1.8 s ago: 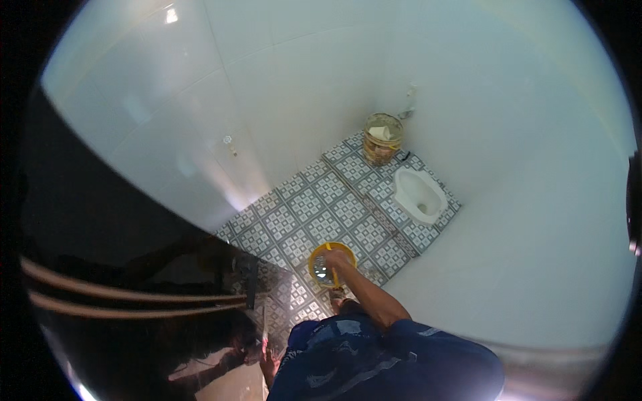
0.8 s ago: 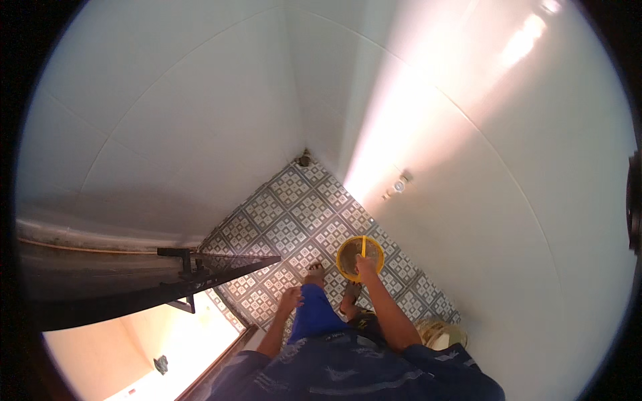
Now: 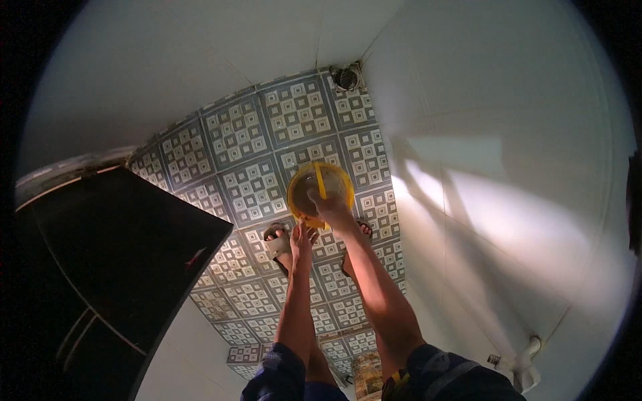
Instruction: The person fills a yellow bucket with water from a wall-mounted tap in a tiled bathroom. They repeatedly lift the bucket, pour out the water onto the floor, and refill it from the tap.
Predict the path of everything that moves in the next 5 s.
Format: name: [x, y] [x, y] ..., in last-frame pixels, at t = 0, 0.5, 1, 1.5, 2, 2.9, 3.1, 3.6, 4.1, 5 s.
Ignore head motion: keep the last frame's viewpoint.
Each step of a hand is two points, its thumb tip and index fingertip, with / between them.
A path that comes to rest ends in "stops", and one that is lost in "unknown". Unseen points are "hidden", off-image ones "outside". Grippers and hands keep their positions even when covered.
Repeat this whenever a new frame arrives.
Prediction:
yellow plastic bucket: [320, 194] [332, 150] [338, 111] [336, 114] [332, 112] [330, 108] [326, 107] [331, 100] [330, 97] [335, 90]
left hand: [301, 221]/[307, 220] [317, 180]/[319, 180] [332, 117]/[335, 124] [317, 160]/[318, 163] [346, 272]/[350, 269] [348, 255]/[357, 256] stops
right hand: [309, 192]/[316, 195] [323, 134]/[329, 138] [347, 129]/[352, 110] [346, 110]/[359, 94] [330, 94]/[347, 87] [331, 92]/[347, 86] [342, 90]/[357, 94] [357, 80]/[367, 89] [360, 73]/[367, 83] [371, 67]/[374, 79]

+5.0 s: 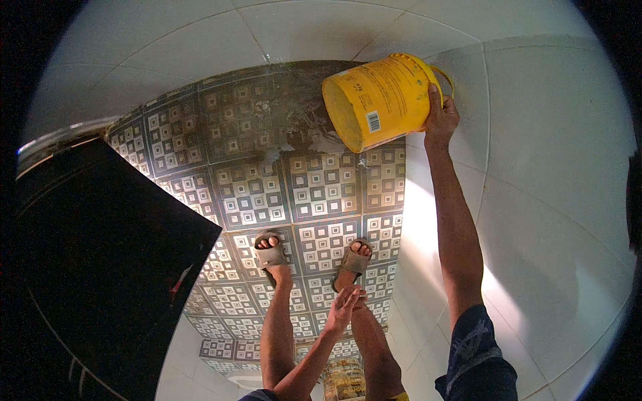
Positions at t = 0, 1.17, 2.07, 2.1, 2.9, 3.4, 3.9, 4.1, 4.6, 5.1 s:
yellow plastic bucket: [380, 101] [380, 84] [379, 111] [382, 116] [372, 289] [374, 317] [381, 322] [361, 301] [372, 380] [372, 380]
white plastic tap knob: hidden hidden hidden hidden outside outside outside outside outside [503, 385]
left hand: [355, 291]/[360, 287] [356, 296]/[361, 292] [346, 299]/[350, 296] [343, 300]/[348, 295] [260, 348]/[261, 342] [255, 372]/[255, 364] [225, 377]/[224, 368] [218, 380]/[215, 371] [230, 385]/[228, 377] outside/[227, 396]
right hand: [432, 89]/[429, 102] [454, 101]/[439, 88] [413, 124]/[421, 119] [398, 133]/[410, 128] [333, 301]/[354, 287] [350, 320]/[366, 308] [360, 312]/[383, 300] [318, 298]/[336, 285] [375, 349]/[391, 330] [477, 400]/[503, 382]

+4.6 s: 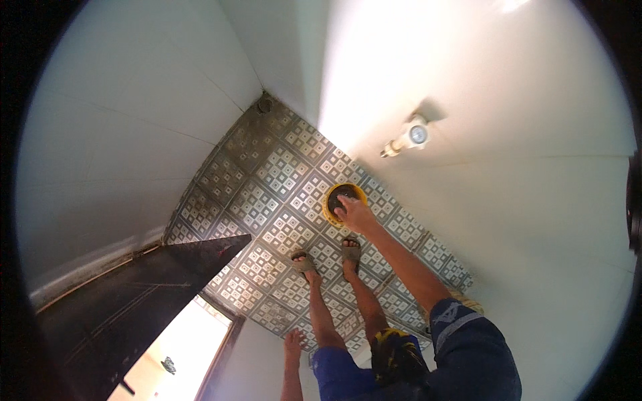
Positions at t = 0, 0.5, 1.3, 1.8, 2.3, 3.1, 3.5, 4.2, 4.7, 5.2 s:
white plastic tap knob: [417, 134] [416, 133] [409, 129] [414, 132] [407, 132] [411, 131] [405, 129] [415, 130] [419, 140] [419, 140]
left hand: [297, 331]/[298, 330] [290, 339]/[290, 334] [268, 366]/[267, 363] [267, 361]/[266, 357] [297, 371]/[298, 367] [297, 377]/[299, 373] [319, 379]/[318, 375] [307, 365]/[308, 359] [319, 344]/[319, 340] [319, 351]/[319, 347]
right hand: [339, 210]/[342, 194] [409, 162]/[406, 131] [402, 129]/[409, 122] [408, 133]/[409, 125] [392, 128]/[392, 127] [399, 127]/[398, 126] [396, 122]/[392, 120] [402, 122]/[398, 117] [412, 134]/[398, 122] [405, 139]/[389, 126]

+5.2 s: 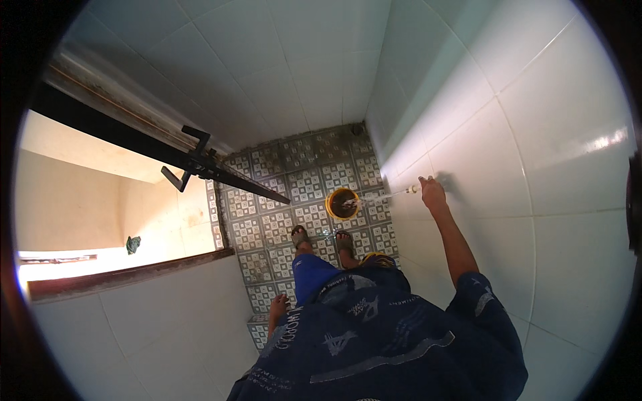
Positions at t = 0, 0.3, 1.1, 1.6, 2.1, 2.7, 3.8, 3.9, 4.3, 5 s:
left hand: [284, 294]/[284, 294] [285, 288]/[287, 289] [294, 286]/[291, 288] [292, 287]/[291, 289] [290, 286]/[289, 288] [292, 289]/[293, 289] [295, 286]/[295, 286] [294, 285]/[293, 286] [286, 273]/[284, 270] [336, 218]/[331, 221]
right hand: [426, 189]/[422, 178] [425, 185]/[422, 177] [427, 190]/[421, 176] [426, 187]/[422, 176] [426, 187]/[423, 175] [428, 189]/[423, 174] [429, 189]/[424, 174] [428, 190]/[423, 175] [429, 192]/[424, 176] [417, 202]/[436, 184]

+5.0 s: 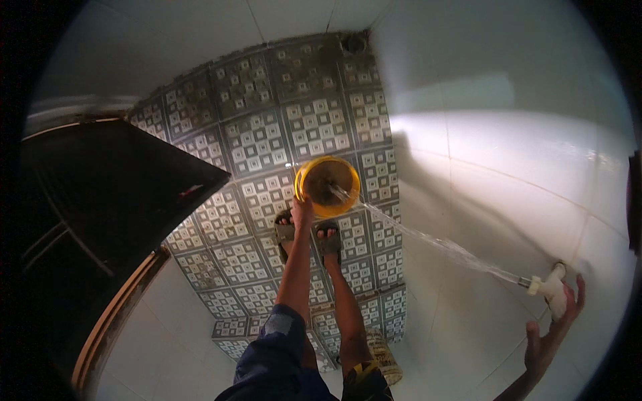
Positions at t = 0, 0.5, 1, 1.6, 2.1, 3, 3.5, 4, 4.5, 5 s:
yellow plastic bucket: [327, 186] [340, 170] [325, 185] [325, 185] [331, 177] [323, 178] [328, 168] [332, 130] [329, 126] [323, 120]
left hand: [309, 195]/[300, 196] [325, 179]/[313, 178] [306, 194]/[297, 195] [305, 196]/[300, 198] [308, 185]/[303, 190] [300, 183]/[293, 182] [304, 171]/[295, 169] [318, 113]/[315, 123] [316, 104]/[308, 110] [314, 84]/[305, 89]
right hand: [532, 321]/[571, 284] [540, 325]/[578, 289] [546, 324]/[578, 288] [546, 325]/[578, 288] [545, 327]/[577, 290] [551, 319]/[582, 282] [547, 322]/[581, 285] [546, 320]/[569, 289] [546, 317]/[566, 290] [536, 321]/[571, 289]

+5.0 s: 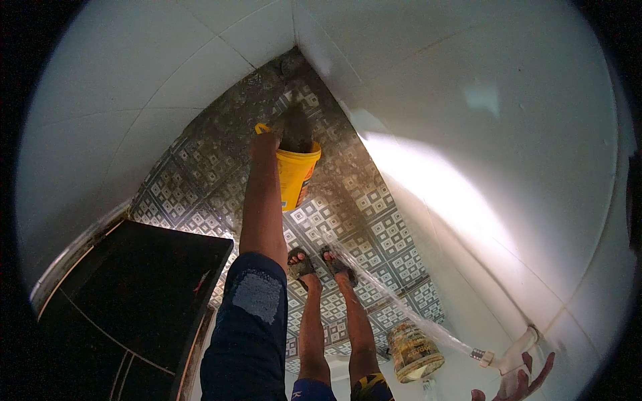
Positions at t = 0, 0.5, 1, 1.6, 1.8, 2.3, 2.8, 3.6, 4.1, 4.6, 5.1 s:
yellow plastic bucket: [293, 172] [291, 178] [289, 152] [240, 153] [220, 166] [258, 251] [300, 245] [305, 229] [316, 217] [323, 217] [324, 223]
left hand: [271, 140]/[267, 147] [270, 142]/[265, 144] [268, 107]/[262, 109] [259, 113]/[235, 99] [246, 140]/[227, 112] [274, 230]/[257, 207] [299, 237]/[287, 221] [289, 241]/[279, 229] [303, 234]/[294, 223] [311, 232]/[304, 227] [313, 232]/[292, 226]

